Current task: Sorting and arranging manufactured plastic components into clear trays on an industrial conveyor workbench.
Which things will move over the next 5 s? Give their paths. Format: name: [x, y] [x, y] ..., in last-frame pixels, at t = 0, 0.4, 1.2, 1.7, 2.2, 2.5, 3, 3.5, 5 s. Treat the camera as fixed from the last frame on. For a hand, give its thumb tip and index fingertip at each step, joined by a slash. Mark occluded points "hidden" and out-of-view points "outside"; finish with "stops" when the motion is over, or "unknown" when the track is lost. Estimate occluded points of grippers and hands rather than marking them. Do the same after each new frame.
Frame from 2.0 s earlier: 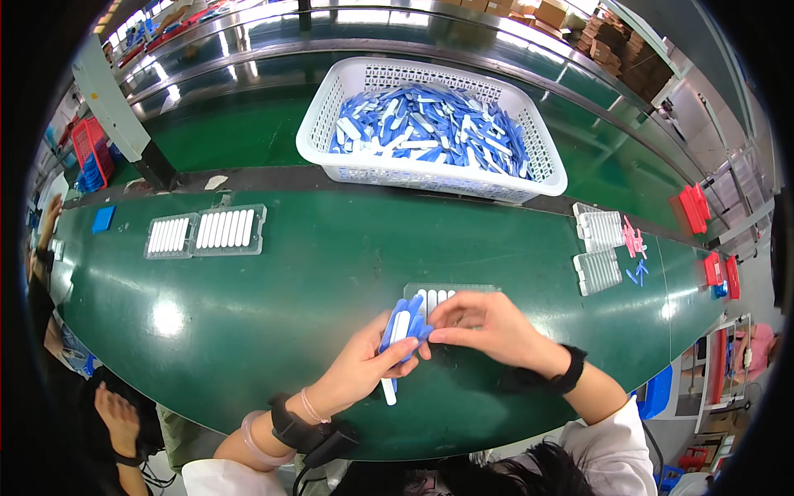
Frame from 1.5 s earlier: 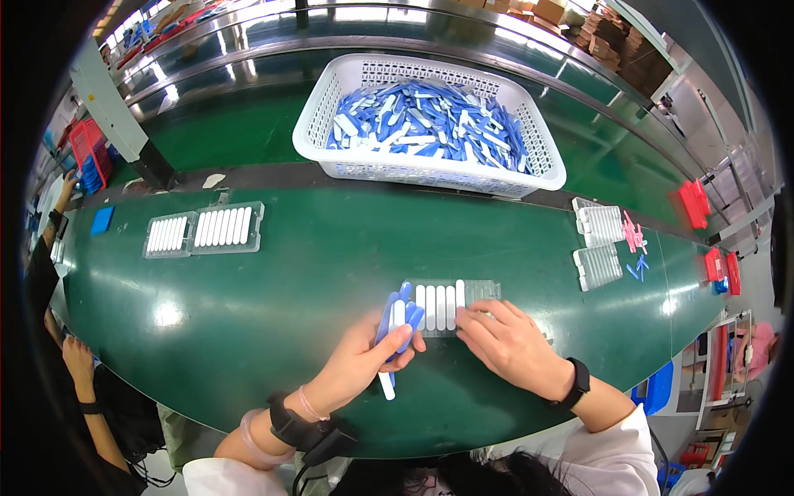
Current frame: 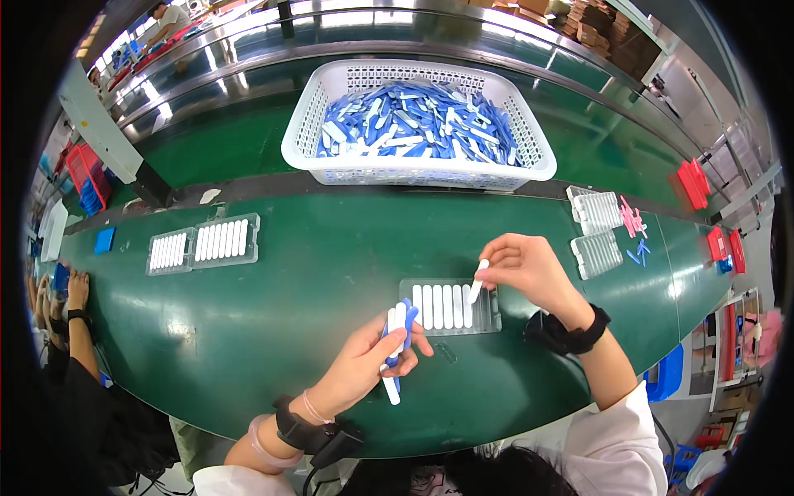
clear slotted plastic tray: [450, 306] [450, 306] [450, 306] [450, 306] [455, 313] [436, 293] [300, 235] [239, 239] [239, 239]
bunch of blue and white plastic sticks: [397, 337] [398, 338] [397, 339] [394, 339] [397, 340] [408, 348] [425, 367] [390, 343] [391, 321]
blue and white plastic stick: [448, 306] [448, 306] [448, 306] [448, 306] [448, 306] [434, 292] [292, 236] [232, 239] [232, 239]
blue and white plastic stick: [458, 306] [458, 306] [458, 306] [458, 306] [458, 306] [443, 293] [302, 235] [238, 238] [238, 238]
blue and white plastic stick: [468, 306] [468, 306] [468, 306] [468, 306] [468, 306] [453, 293] [313, 234] [246, 237] [246, 237]
blue and white plastic stick: [478, 281] [477, 315] [477, 317] [477, 317] [477, 317] [462, 293] [323, 232] [253, 237] [253, 237]
blue and white plastic stick: hidden hidden [491, 290] [486, 308] [486, 318] [472, 294] [332, 232] [260, 237] [260, 237]
left hand: [403, 328]/[421, 326] [404, 333]/[415, 326] [407, 334]/[413, 328] [404, 334]/[410, 328] [406, 336]/[412, 330] [418, 346]/[431, 325] [437, 369]/[457, 352] [404, 332]/[414, 306] [395, 312]/[407, 300]
right hand: [480, 277]/[479, 265] [469, 315]/[465, 281] [503, 267]/[498, 269] [497, 297]/[499, 294] [490, 325]/[489, 268] [480, 323]/[481, 248] [345, 261]/[331, 192] [295, 252]/[284, 220] [421, 283]/[422, 275]

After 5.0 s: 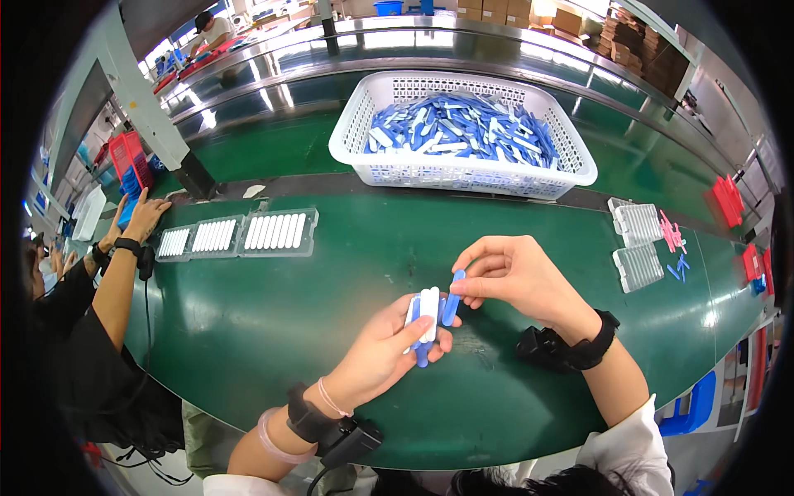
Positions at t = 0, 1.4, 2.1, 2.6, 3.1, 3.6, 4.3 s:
bunch of blue and white plastic sticks: [426, 322] [427, 331] [408, 321] [446, 366] [421, 322] [410, 318] [444, 346]
left hand: [430, 312]/[443, 302] [438, 328]/[442, 324] [407, 305]/[426, 304] [459, 363]/[468, 366] [426, 314]/[445, 311] [413, 309]/[429, 298] [448, 345]/[463, 340]
right hand: [459, 283]/[460, 276] [447, 313]/[446, 297] [441, 331]/[444, 314] [448, 349]/[450, 336] [463, 320]/[465, 303] [432, 358]/[426, 336] [452, 329]/[454, 321]

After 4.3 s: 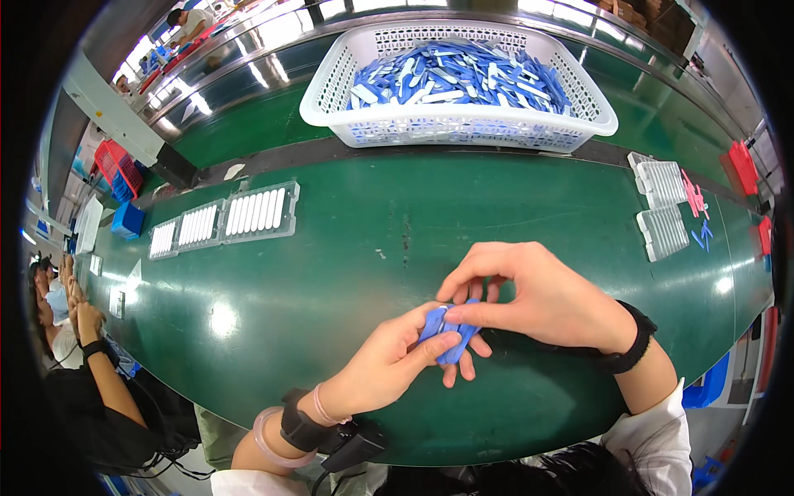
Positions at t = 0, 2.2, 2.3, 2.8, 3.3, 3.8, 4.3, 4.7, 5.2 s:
bunch of blue and white plastic sticks: [448, 332] [417, 298] [417, 291] [419, 284] [429, 290] [428, 276] [429, 282] [434, 285] [436, 282]
left hand: [453, 331]/[471, 322] [426, 298]/[440, 268] [423, 293]/[437, 266] [427, 289]/[441, 260] [436, 289]/[449, 277] [437, 280]/[449, 253] [438, 286]/[448, 246] [445, 287]/[455, 257] [438, 288]/[445, 257]

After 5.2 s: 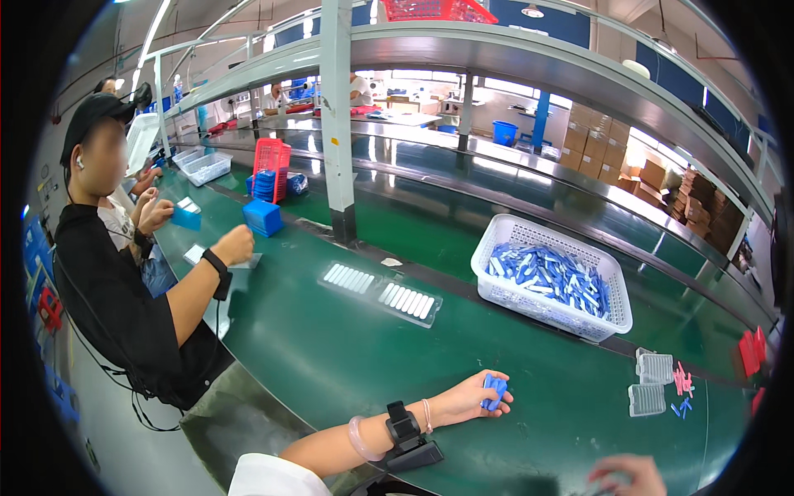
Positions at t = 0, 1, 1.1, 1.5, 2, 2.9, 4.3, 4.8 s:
bunch of blue and white plastic sticks: [494, 392] [492, 403] [493, 407] [492, 393] [491, 387] [498, 387] hidden [509, 448]
clear slotted plastic tray: hidden hidden hidden hidden hidden hidden [291, 341] [380, 370]
left hand: [496, 394]/[504, 380] [500, 403]/[508, 394] [501, 408]/[510, 399] [496, 394]/[505, 389] [498, 388]/[507, 383] [504, 387]/[518, 387] [510, 441]/[509, 453] [511, 452]/[512, 459]
right hand: [599, 488]/[591, 464] [621, 313]/[624, 298] [606, 321]/[608, 305] [510, 388]/[509, 364] [502, 379]/[503, 370] [505, 376]/[503, 368] [310, 368]/[318, 330] [405, 393]/[391, 338]

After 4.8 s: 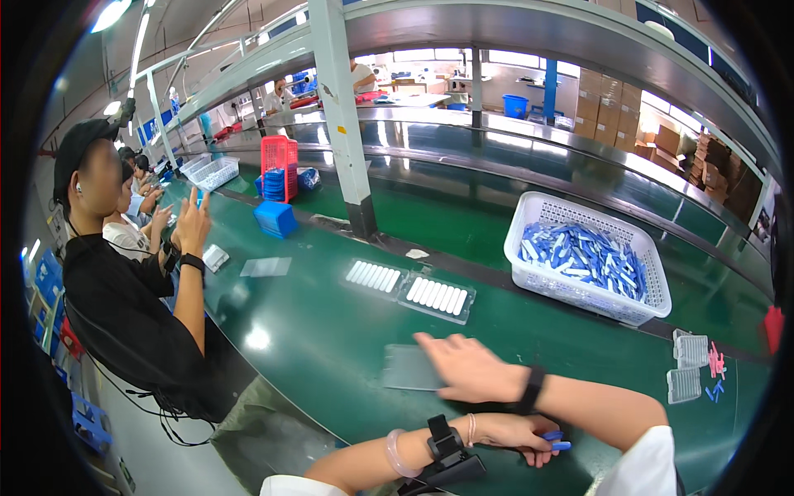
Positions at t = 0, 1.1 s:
bunch of blue and white plastic sticks: [553, 441] [522, 381]
clear slotted plastic tray: [417, 368] [568, 402]
left hand: [555, 446]/[556, 453] [532, 386]/[536, 383]
right hand: [445, 390]/[427, 334] [572, 377]/[567, 374]

